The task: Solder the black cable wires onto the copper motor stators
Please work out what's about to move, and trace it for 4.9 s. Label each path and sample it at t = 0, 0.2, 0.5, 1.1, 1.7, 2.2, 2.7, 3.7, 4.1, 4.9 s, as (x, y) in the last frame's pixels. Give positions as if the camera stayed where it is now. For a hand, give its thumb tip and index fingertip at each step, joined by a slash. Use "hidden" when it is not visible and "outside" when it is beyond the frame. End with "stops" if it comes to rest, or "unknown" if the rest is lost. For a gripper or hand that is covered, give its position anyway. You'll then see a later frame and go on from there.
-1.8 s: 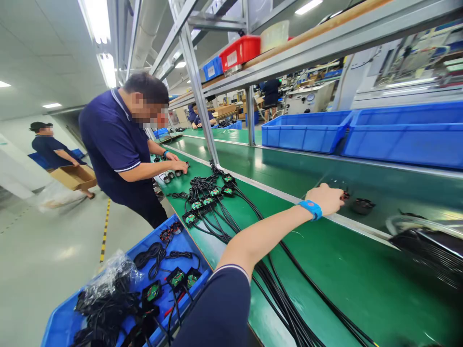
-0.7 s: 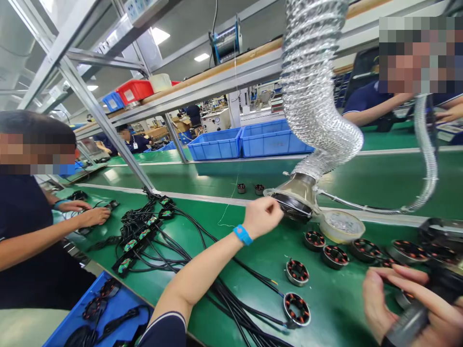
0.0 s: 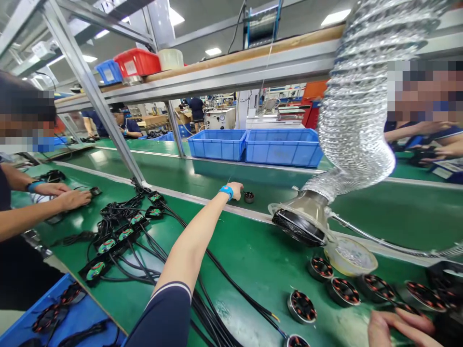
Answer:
soldering iron: outside (436, 343) outside outside outside outside (366, 343) (343, 330) (340, 326) (331, 320)
copper motor stator: (238, 191) (250, 195) (251, 197) (257, 229) (282, 257) stops
copper motor stator: (249, 198) (252, 199) (248, 199) (256, 230) (309, 268) stops
black cable wires: (217, 265) (217, 265) (217, 265) (217, 265) (217, 265) (217, 265) (218, 254) (219, 265) stops
thin solder wire: (246, 191) (246, 191) (246, 191) (246, 191) (246, 191) (246, 191) (286, 199) (279, 200) stops
left hand: (243, 199)/(246, 190) (246, 203)/(251, 194) (246, 203)/(250, 195) (248, 228)/(258, 219) (241, 236)/(242, 224) (267, 288)/(261, 290) (287, 300)/(280, 294) (301, 299)/(295, 296) (294, 300)/(290, 303) (300, 301)/(294, 306)

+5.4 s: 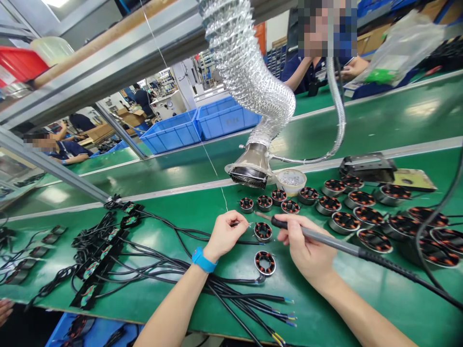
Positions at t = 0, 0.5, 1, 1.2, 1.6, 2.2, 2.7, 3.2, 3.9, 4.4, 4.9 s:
soldering iron: (307, 233) (299, 236) (302, 233) (302, 233) (290, 232) (262, 226) (264, 229) (270, 226) (300, 240) stops
black cable wires: (198, 232) (200, 230) (199, 230) (199, 231) (197, 231) (189, 233) (190, 232) (191, 233) (194, 230) stops
right hand: (288, 221)/(276, 216) (281, 224)/(269, 226) (286, 221)/(273, 222) (285, 221)/(273, 221) (273, 221)/(263, 216) (255, 225)/(245, 212) (256, 227)/(246, 215) (258, 225)/(252, 210) (280, 228)/(273, 231) stops

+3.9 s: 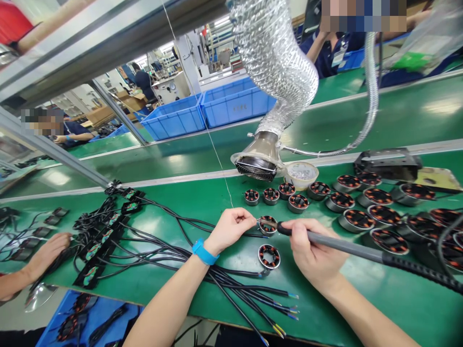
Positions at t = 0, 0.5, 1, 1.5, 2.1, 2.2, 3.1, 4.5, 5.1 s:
soldering iron: (315, 237) (315, 235) (316, 236) (286, 230) (270, 222) (270, 222) (275, 227) (317, 254) (314, 255)
right hand: (292, 224)/(284, 226) (293, 221)/(284, 225) (294, 221)/(285, 223) (272, 219)/(263, 209) (262, 221)/(251, 206) (262, 221)/(251, 207) (264, 228)/(257, 213) (301, 230)/(285, 237) (299, 234)/(283, 244)

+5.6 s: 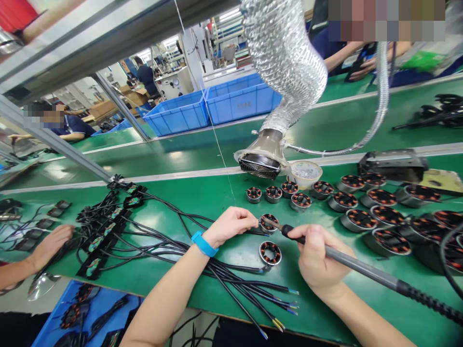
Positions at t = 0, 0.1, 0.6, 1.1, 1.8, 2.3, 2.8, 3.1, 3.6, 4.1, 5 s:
soldering iron: (322, 249) (322, 248) (277, 221) (278, 224) (286, 223) (293, 223) (293, 224) (292, 223) (283, 220) stops
copper motor stator: (268, 224) (268, 224) (269, 224) (270, 225) (274, 223) (278, 221) (279, 220) (279, 219) (275, 220) stops
black cable wires: (202, 219) (202, 219) (202, 219) (197, 221) (193, 220) (193, 220) (194, 221) (193, 221) (189, 221) (187, 220) (191, 221)
thin solder wire: (222, 158) (222, 158) (222, 153) (227, 148) (235, 140) (227, 141) (228, 141) (221, 139) (214, 146) stops
left hand: (261, 223)/(256, 229) (261, 223)/(256, 229) (260, 223)/(256, 228) (259, 220)/(252, 227) (271, 215)/(259, 221) (271, 222)/(255, 220) (279, 222)/(265, 225) (276, 217)/(267, 222) (272, 223)/(262, 224) (266, 228)/(254, 223) (267, 222)/(258, 229)
right hand: (309, 227)/(290, 235) (304, 225)/(288, 231) (267, 225)/(259, 205) (271, 231)/(262, 210) (275, 230)/(271, 209) (281, 228)/(276, 209) (281, 226)/(276, 208) (279, 224)/(274, 207) (276, 221)/(266, 209) stops

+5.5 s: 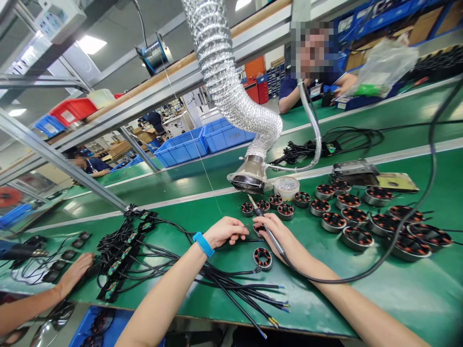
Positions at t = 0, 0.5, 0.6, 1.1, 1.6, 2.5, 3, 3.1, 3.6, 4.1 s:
soldering iron: (268, 229) (269, 229) (269, 226) (272, 231) (284, 241) (290, 240) (267, 222) stops
copper motor stator: (247, 209) (247, 209) (247, 209) (247, 209) (247, 209) (254, 222) stops
copper motor stator: (260, 229) (261, 227) (261, 227) (267, 238) (270, 248) stops
left hand: (251, 232)/(246, 234) (246, 234)/(241, 234) (247, 243)/(242, 237) (230, 234)/(228, 236) (235, 238)/(237, 232) (254, 225)/(256, 226) (242, 215)/(240, 225) (243, 216)/(242, 226) (249, 218)/(250, 224) (249, 211)/(248, 221)
right hand: (262, 229)/(253, 221) (263, 231)/(255, 219) (263, 231)/(256, 218) (265, 240)/(258, 221) (270, 242)/(267, 226) (283, 237)/(273, 225) (261, 226)/(252, 216) stops

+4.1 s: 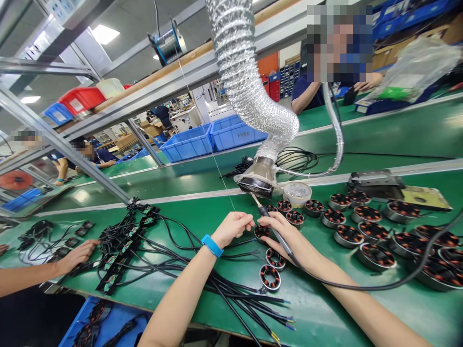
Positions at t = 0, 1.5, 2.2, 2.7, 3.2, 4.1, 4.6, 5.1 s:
soldering iron: (274, 229) (271, 225) (263, 225) (264, 225) (258, 227) (263, 227) (294, 226) (292, 230)
copper motor stator: (262, 231) (256, 232) (255, 229) (256, 230) (252, 230) (256, 230) stops
thin solder wire: (221, 175) (213, 175) (211, 177) (209, 178) (212, 178) (216, 178) (219, 176) (221, 179)
left hand: (256, 216)/(254, 227) (251, 226)/(251, 228) (246, 222)/(246, 226) (248, 220)/(247, 223) (251, 231)/(253, 232) (249, 226)/(250, 231) (246, 224)/(247, 228) (247, 223)/(247, 228)
right hand: (265, 236)/(257, 223) (254, 222)/(253, 213) (249, 224)/(249, 216) (250, 222)/(250, 216) (249, 225)/(243, 217) (252, 223)/(247, 212) (275, 214)/(267, 220) (269, 218)/(264, 227)

